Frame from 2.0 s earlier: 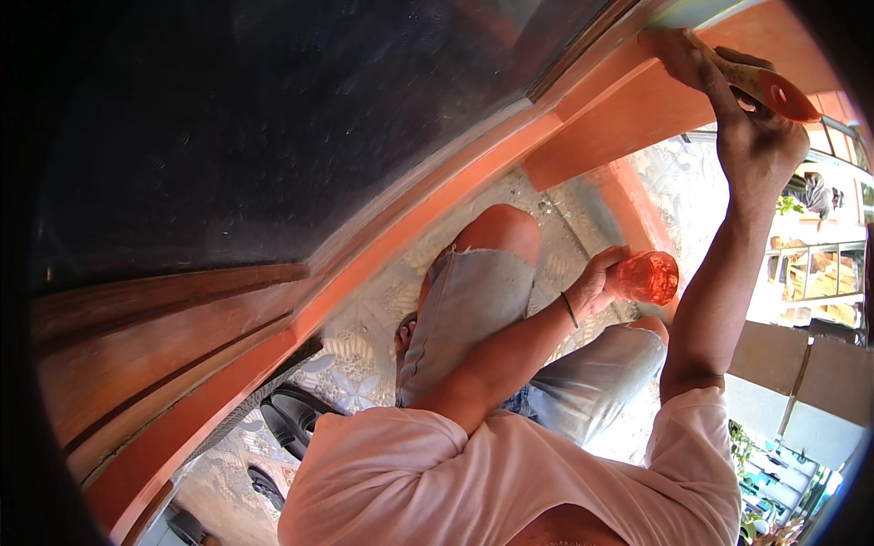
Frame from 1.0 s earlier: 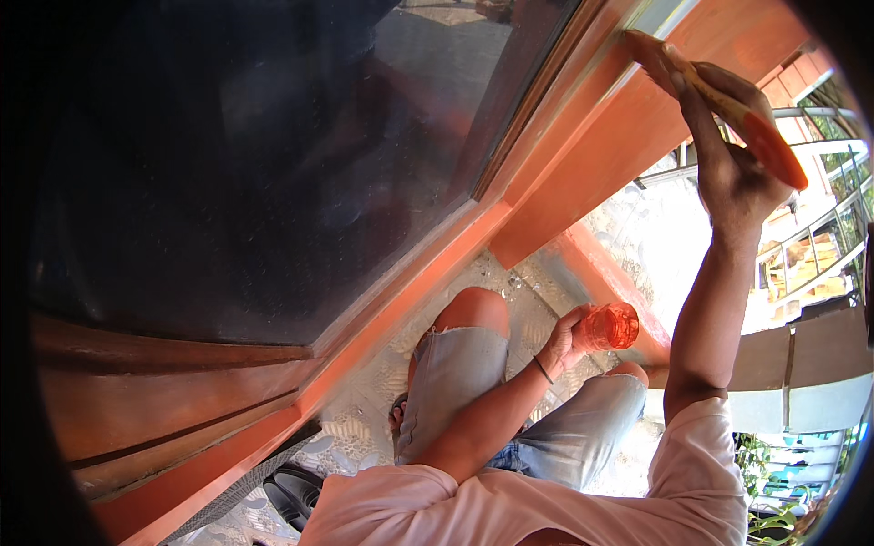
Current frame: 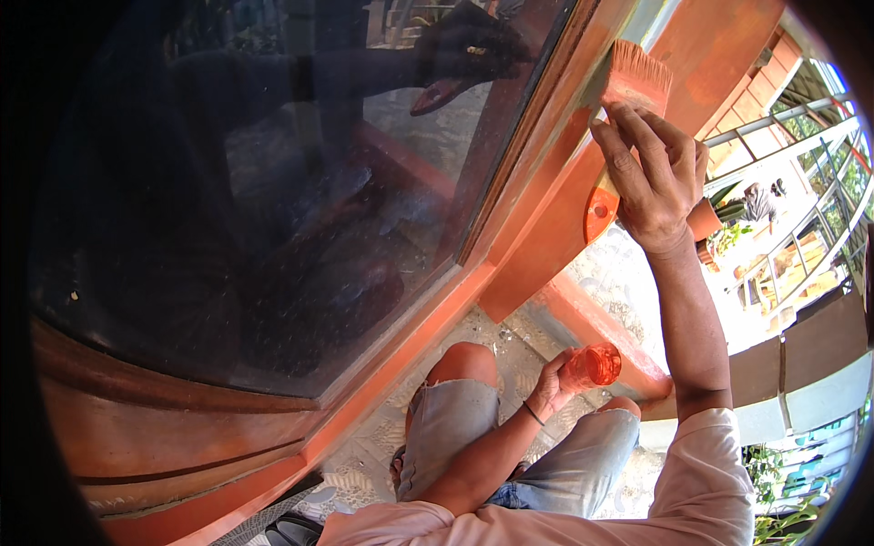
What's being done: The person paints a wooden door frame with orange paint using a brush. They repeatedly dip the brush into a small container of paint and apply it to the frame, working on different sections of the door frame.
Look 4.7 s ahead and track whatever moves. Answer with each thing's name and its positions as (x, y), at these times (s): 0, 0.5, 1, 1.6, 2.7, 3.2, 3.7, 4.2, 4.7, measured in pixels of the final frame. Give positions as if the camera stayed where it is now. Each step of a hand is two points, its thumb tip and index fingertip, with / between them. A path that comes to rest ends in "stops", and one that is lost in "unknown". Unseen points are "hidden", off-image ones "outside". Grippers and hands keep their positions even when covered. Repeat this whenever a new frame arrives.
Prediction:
paintbrush with orange-tipped handle: (621, 136) (604, 151) (578, 190) (580, 237) (631, 170) (691, 89) (673, 111) (719, 53) (647, 171)
right hand: (608, 142)/(606, 126) (594, 162)/(588, 139) (570, 200)/(568, 180) (571, 239)/(569, 225) (607, 171)/(611, 162) (666, 83)/(668, 69) (650, 108)/(649, 98) (702, 30)/(708, 28) (625, 177)/(630, 165)

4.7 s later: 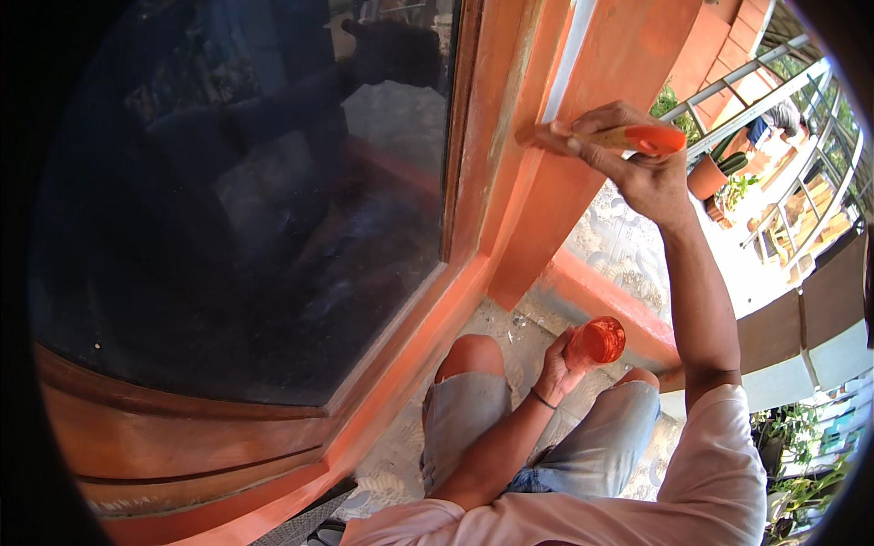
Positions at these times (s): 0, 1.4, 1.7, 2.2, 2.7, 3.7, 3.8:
paintbrush with orange-tipped handle: (601, 138) (549, 235) (552, 207) (617, 167) (633, 104) (663, 28) (696, 25)
small plastic cup of orange paint: (597, 343) (574, 357) (584, 352) (598, 346) stops
right hand: (580, 149)/(582, 136) (536, 230)/(542, 228) (545, 206)/(548, 203) (597, 161)/(604, 153) (613, 94)/(618, 82) (639, 30)/(641, 15) (672, 16)/outside

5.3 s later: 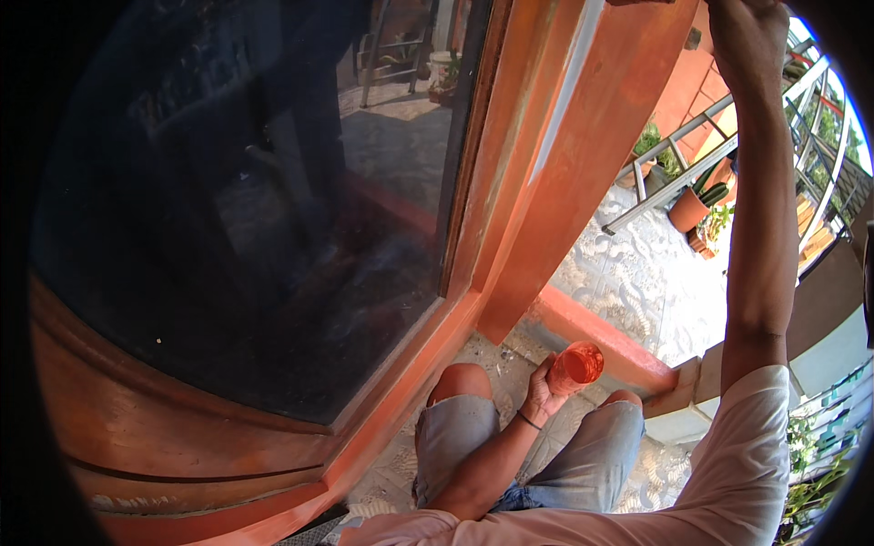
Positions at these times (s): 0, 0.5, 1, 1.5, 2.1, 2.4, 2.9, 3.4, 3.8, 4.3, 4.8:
paintbrush with orange-tipped handle: (645, 3) (679, 78) (651, 126) (624, 155) (571, 179) (546, 327) (526, 344) (507, 338) (491, 322) (491, 316) (497, 312)
small plastic cup of orange paint: (575, 367) (579, 370) (578, 371) (576, 371) (577, 370) (576, 379) (591, 377) stops
left hand: (548, 353)/(567, 353) (552, 354)/(573, 351) (550, 356)/(571, 353) (548, 357)/(570, 354) (546, 357)/(567, 353) (553, 358)/(576, 350) (552, 364)/(570, 354) (556, 374)/(574, 367) (559, 376)/(576, 370) stops
right hand: outside (662, 77)/(663, 69) (637, 125)/(641, 117) (609, 160)/(605, 147) (561, 209)/(557, 192) (543, 334)/(540, 323) (515, 345)/(516, 340) (501, 340)/(499, 331) (490, 327)/(483, 319) (488, 321)/(485, 316) (492, 314)/(490, 311)

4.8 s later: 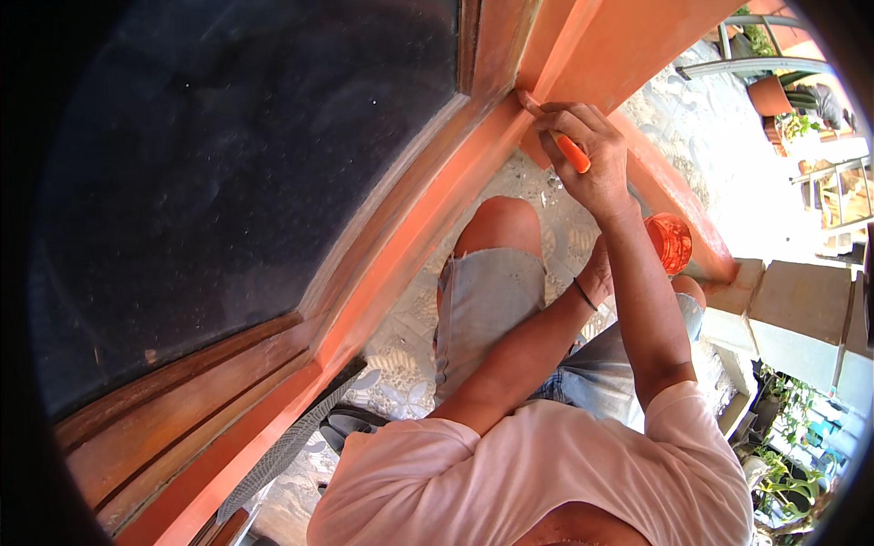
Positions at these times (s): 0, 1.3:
paintbrush with orange-tipped handle: (553, 130) (574, 115)
right hand: (545, 132)/(543, 127) (562, 113)/(562, 104)

